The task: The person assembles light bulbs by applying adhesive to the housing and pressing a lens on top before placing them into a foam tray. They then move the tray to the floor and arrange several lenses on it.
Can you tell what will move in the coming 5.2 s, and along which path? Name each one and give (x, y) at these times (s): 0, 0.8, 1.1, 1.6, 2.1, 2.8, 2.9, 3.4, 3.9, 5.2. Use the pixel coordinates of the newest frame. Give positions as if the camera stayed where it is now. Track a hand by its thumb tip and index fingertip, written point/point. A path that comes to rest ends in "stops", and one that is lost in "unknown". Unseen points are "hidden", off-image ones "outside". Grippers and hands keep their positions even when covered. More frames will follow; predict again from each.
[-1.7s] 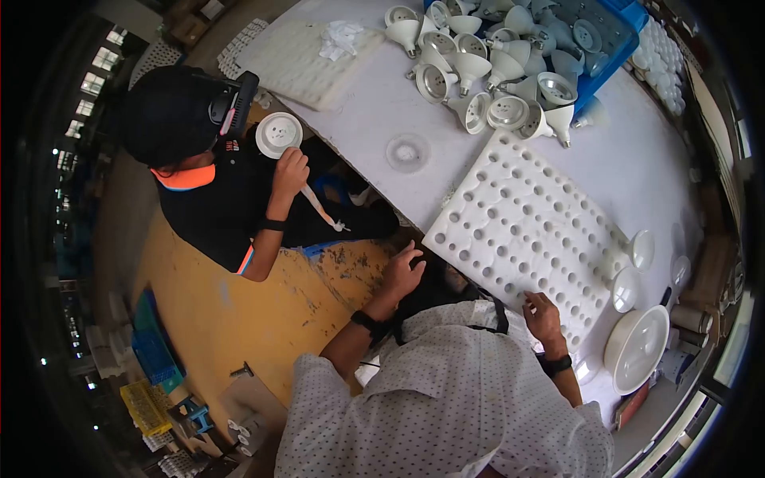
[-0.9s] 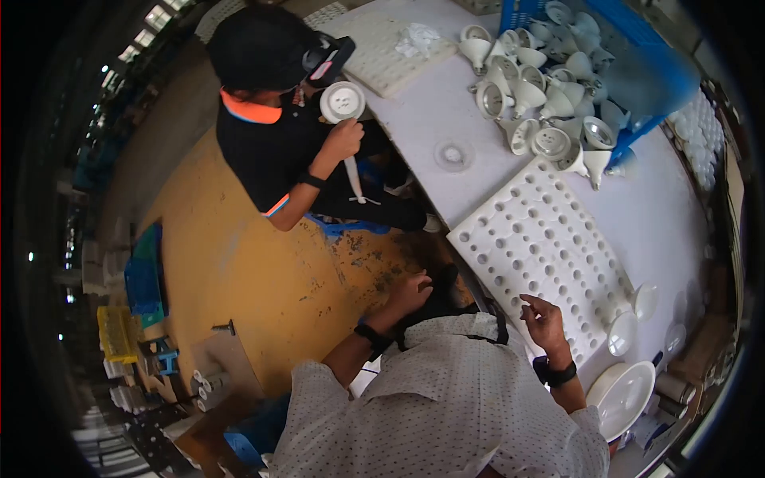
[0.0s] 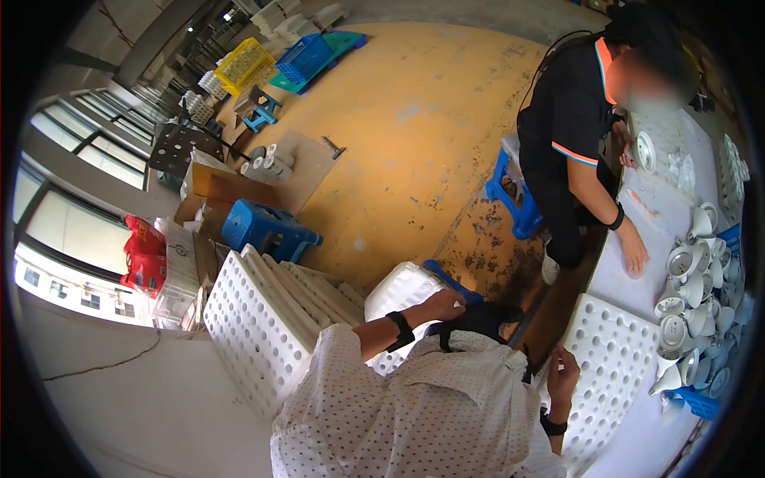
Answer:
left hand: (461, 311)/(461, 305) (447, 320)/(448, 314) (447, 318)/(448, 315) (388, 261)/(382, 250) (414, 270)/(415, 262) (444, 308)/(445, 299) (444, 309)/(447, 301) (447, 309)/(448, 298) (449, 309)/(450, 300) (458, 305)/(461, 294)
right hand: (556, 355)/(559, 344) (547, 362)/(547, 351) (543, 360)/(544, 350) (540, 362)/(542, 353) (546, 359)/(548, 349) (550, 361)/(551, 353) (550, 362)/(552, 352) (545, 369)/(548, 359) stops

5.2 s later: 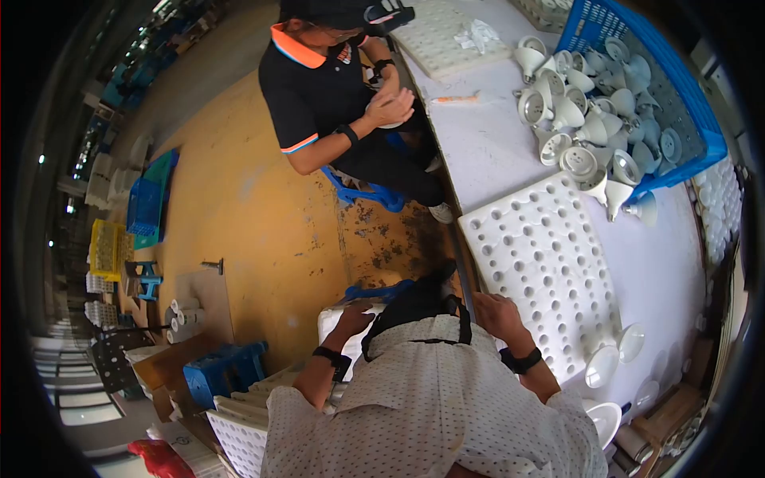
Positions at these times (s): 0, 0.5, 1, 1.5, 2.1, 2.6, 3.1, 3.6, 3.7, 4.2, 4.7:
left hand: (374, 316)/(370, 305) (383, 307)/(381, 298) (392, 308)/(391, 296) (384, 311)/(380, 301) (382, 262)/(383, 253) (362, 244)/(363, 239) (379, 238)/(376, 239) (378, 239)/(379, 238) (378, 239)/(379, 237) (378, 241)/(377, 240) (380, 245)/(380, 240)
right hand: (480, 305)/(476, 293) (488, 320)/(486, 307) (494, 333)/(494, 319) (489, 331)/(489, 318) (478, 283)/(479, 270) (447, 246)/(445, 233) (465, 253)/(465, 240) (464, 254)/(464, 240) (463, 254)/(461, 240) (458, 254)/(458, 240) (456, 258)/(457, 244)

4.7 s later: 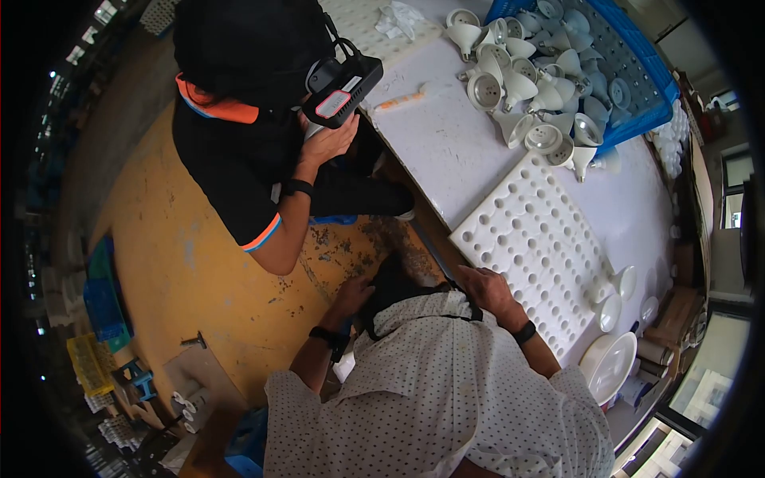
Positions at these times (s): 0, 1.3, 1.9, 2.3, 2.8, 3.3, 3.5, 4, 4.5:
white light bulb with lens: (314, 130) (314, 130) (314, 130) (314, 130) (314, 130) (346, 142) (358, 147) (390, 161) (443, 183)
left hand: (376, 287)/(371, 280) (373, 290)/(369, 281) (372, 290)/(369, 281) (370, 291)/(368, 281) (366, 291)/(364, 279) (350, 288)/(347, 272) (346, 222)/(340, 203) (375, 161)/(369, 158) (430, 203)/(432, 164)
right hand: (466, 282)/(461, 267) (465, 284)/(462, 271) (465, 283)/(462, 267) (464, 279)/(460, 260) (440, 220)/(445, 187) (392, 155)/(405, 144) (391, 155)/(393, 152) (389, 157)/(395, 150) (446, 195)/(452, 175)

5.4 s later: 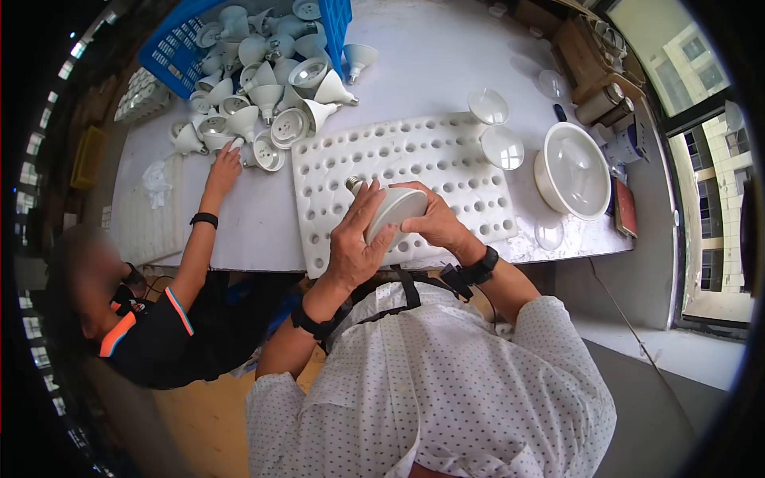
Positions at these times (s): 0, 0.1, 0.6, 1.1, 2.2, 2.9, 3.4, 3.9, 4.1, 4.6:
white light bulb with lens: (391, 212) (421, 213) (443, 233) (423, 260) (398, 241) (370, 230) (360, 230) (338, 250) stops
left hand: (390, 224)/(379, 190) (400, 220)/(391, 187) (417, 236)/(408, 189) (423, 286)/(417, 204) (416, 265)/(402, 200) (403, 242)/(396, 206) (400, 243)/(392, 207) (410, 262)/(382, 194) stops
right hand: (398, 226)/(391, 189) (407, 225)/(402, 188) (434, 224)/(422, 197) (443, 231)/(406, 224) (433, 259)/(427, 187) (449, 229)/(444, 177) (429, 252)/(429, 181) (403, 280)/(397, 190) (403, 277)/(394, 193) (404, 278)/(394, 197)

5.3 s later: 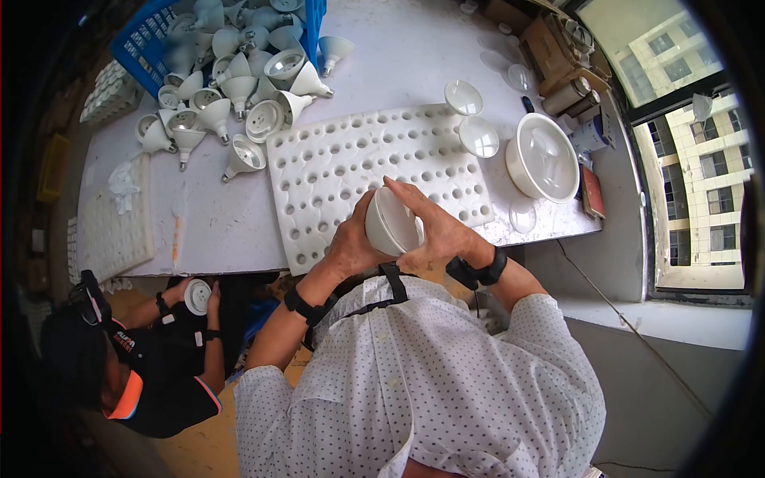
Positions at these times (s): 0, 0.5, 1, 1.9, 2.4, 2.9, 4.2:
white light bulb with lens: (392, 222) (392, 222) (390, 223) (387, 224) (391, 247) (390, 253) (381, 224)
left hand: (402, 253)/(375, 187) (400, 254)/(373, 187) (400, 255)/(374, 188) (396, 253)/(370, 189) (370, 269)/(391, 227) (378, 278)/(394, 229) (376, 248)/(368, 186)
right hand: (401, 268)/(389, 177) (403, 265)/(386, 177) (401, 278)/(383, 184) (399, 273)/(390, 181) (409, 288)/(378, 206) (412, 290)/(369, 223) (397, 247)/(390, 206)

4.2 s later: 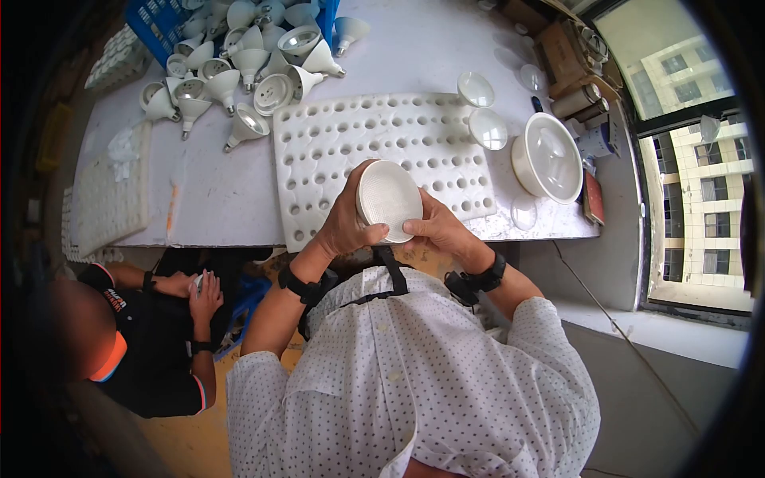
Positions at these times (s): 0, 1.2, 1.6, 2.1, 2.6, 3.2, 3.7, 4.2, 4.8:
white light bulb with lens: (387, 202) (411, 210) (418, 220) (407, 209) (404, 221) (363, 243) (292, 306) (269, 330) (274, 350)
white plastic basin of lenses: (549, 159) (549, 159) (549, 159) (549, 159) (550, 160) (533, 115) (227, 98) (124, 159) (110, 173)
left hand: (382, 226)/(377, 163) (409, 228)/(409, 181) (417, 239)/(412, 189) (410, 221)/(395, 183) (409, 234)/(387, 194) (369, 256)/(342, 220) (301, 314)/(270, 288) (277, 336)/(251, 320) (281, 353)/(259, 346)
right hand: (403, 227)/(397, 187) (411, 231)/(407, 187) (422, 231)/(421, 201) (558, 202)/(559, 205) (555, 204)/(556, 199) (558, 173)/(552, 162) (305, 104)/(298, 98) (165, 145)/(169, 140) (139, 158)/(144, 158)

